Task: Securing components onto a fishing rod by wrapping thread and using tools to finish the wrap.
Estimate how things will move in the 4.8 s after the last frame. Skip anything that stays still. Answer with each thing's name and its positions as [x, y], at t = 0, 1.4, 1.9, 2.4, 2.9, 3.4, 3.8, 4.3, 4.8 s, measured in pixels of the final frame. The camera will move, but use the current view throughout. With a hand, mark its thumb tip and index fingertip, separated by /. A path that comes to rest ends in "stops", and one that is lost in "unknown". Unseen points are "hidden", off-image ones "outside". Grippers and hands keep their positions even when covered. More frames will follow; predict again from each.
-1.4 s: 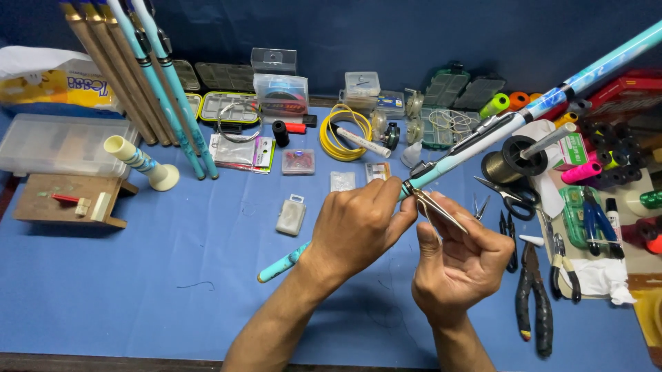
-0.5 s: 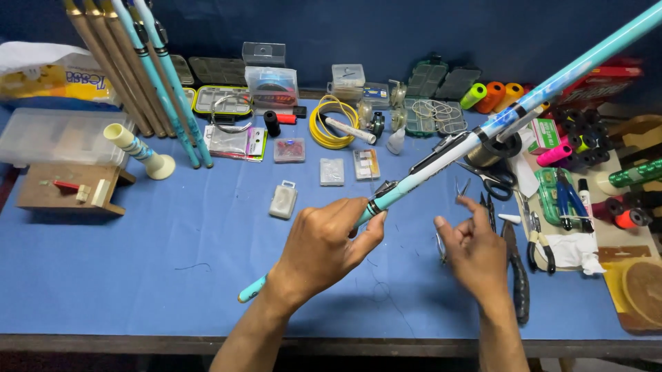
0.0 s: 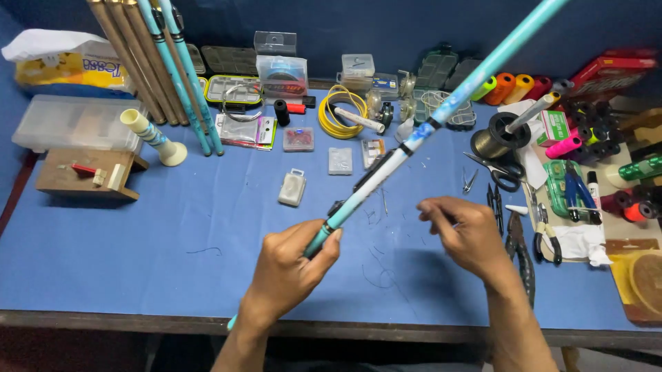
turquoise and white fishing rod: [385, 170] [290, 162] [315, 159] [393, 152] [405, 130] [416, 106] [416, 60] [409, 49] [416, 46]
thin black wrapping thread: hidden [350, 268] [348, 260] [362, 253] [370, 218] [377, 183] [383, 155] [386, 148] [389, 140]
left hand: [336, 234]/[326, 242] [270, 236]/[269, 246] [290, 224]/[292, 236] [346, 216]/[342, 227] [363, 187]/[357, 201] [369, 186]/[358, 167] [366, 154]/[357, 151] [358, 142]/[351, 135] [367, 136]/[354, 136]

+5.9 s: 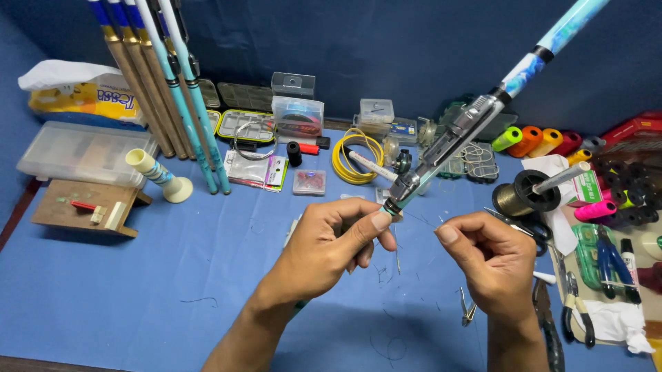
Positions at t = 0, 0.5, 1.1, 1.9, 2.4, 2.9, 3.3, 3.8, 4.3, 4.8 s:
turquoise and white fishing rod: [463, 131] [471, 130] [468, 130] [466, 127] [470, 133] [477, 135] [470, 126] [472, 132] [475, 135] [460, 127]
left hand: [387, 216]/[392, 235] [401, 228]/[388, 220] [400, 230]/[378, 218] [394, 223]/[400, 229] [396, 226]/[396, 234] [401, 228]/[392, 223] [405, 225]/[399, 221] [404, 228]/[403, 221] [401, 224]/[402, 235] [395, 213]/[381, 207]

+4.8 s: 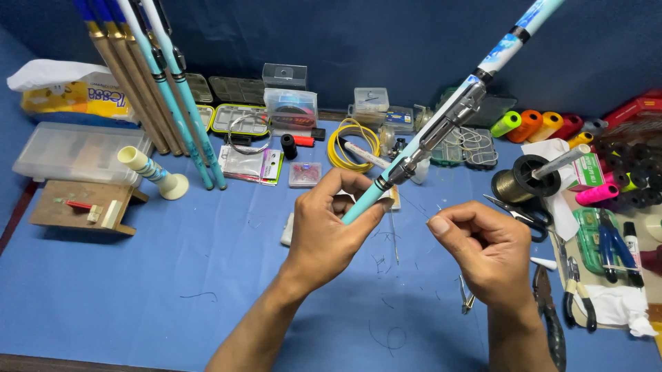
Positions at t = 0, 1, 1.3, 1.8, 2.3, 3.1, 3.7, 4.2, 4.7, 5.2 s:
turquoise and white fishing rod: [451, 112] [467, 126] [462, 124] [458, 121] [462, 127] [462, 127] [458, 128] [464, 128] stops
left hand: [388, 203]/[373, 197] [397, 215]/[385, 196] [395, 213]/[387, 203] [395, 210]/[392, 199] [393, 211]/[394, 209] [392, 213]/[394, 213] [392, 215]/[391, 212] [394, 218]/[386, 206] [390, 212]/[395, 213] [393, 216]/[393, 211]
right hand: [435, 221]/[434, 230] [431, 213]/[430, 219] stops

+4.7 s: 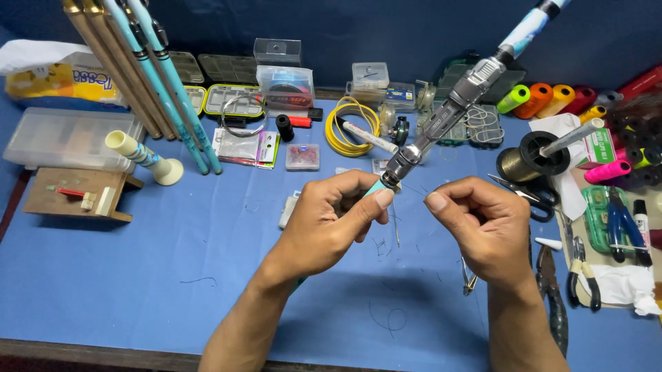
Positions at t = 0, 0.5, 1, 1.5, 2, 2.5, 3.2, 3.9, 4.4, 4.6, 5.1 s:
turquoise and white fishing rod: [465, 98] [468, 99] [466, 98] [467, 100] [468, 99] [476, 106] [472, 101] [472, 103] [474, 105] [478, 107] [471, 99]
left hand: [386, 195]/[392, 195] [390, 199]/[390, 193] [392, 200]/[382, 185] [394, 202]/[385, 181] [390, 197]/[394, 196] [396, 203]/[392, 194] [395, 199]/[388, 181] [393, 196]/[396, 194] [398, 200]/[388, 185] [396, 200]/[394, 191] [398, 202]/[393, 181]

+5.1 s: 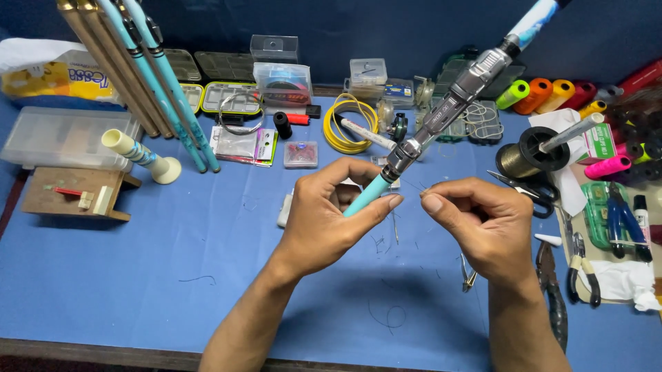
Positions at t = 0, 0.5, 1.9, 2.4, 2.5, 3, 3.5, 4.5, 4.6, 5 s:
left hand: [395, 199]/[389, 178] [385, 190]/[394, 192] [387, 192]/[389, 192] [391, 198]/[386, 187] [387, 193]/[391, 192] [391, 194]/[388, 186] [392, 200]/[385, 184] [392, 191]/[392, 181] [394, 197]/[383, 175] [389, 189]/[397, 195]

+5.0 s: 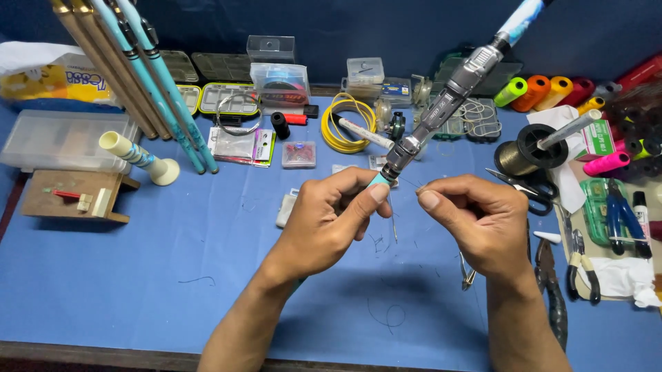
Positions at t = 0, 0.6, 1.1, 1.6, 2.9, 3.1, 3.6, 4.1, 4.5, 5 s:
turquoise and white fishing rod: [462, 91] [467, 98] [450, 102] [445, 115] [397, 118] [398, 119] [407, 124] [409, 124] [417, 128] [427, 137]
long metal needle: [394, 228] [394, 228] [394, 228] [394, 228] [373, 194] [370, 199] [371, 201] [371, 202] [402, 204] [385, 205]
thin black wrapping thread: [408, 182] [406, 185] [403, 194] [386, 210] [365, 236] [363, 237] [364, 240] [364, 238] [371, 241] [372, 244]
left hand: [384, 188]/[392, 194] [388, 199]/[391, 193] [391, 194]/[385, 203] [371, 193]/[361, 208] [338, 173]/[314, 189] [341, 174]/[316, 190] [346, 179]/[322, 195] [349, 181]/[322, 195] [354, 186]/[322, 194] [362, 193]/[329, 199]
right hand: [422, 194]/[421, 190] [419, 196]/[417, 192] [411, 198]/[409, 197] [412, 179]/[394, 183] [390, 204]/[387, 204] [383, 206]/[382, 206] [381, 207]/[381, 209] [383, 207]/[382, 209] [433, 226]/[430, 226] [413, 224]/[412, 224]

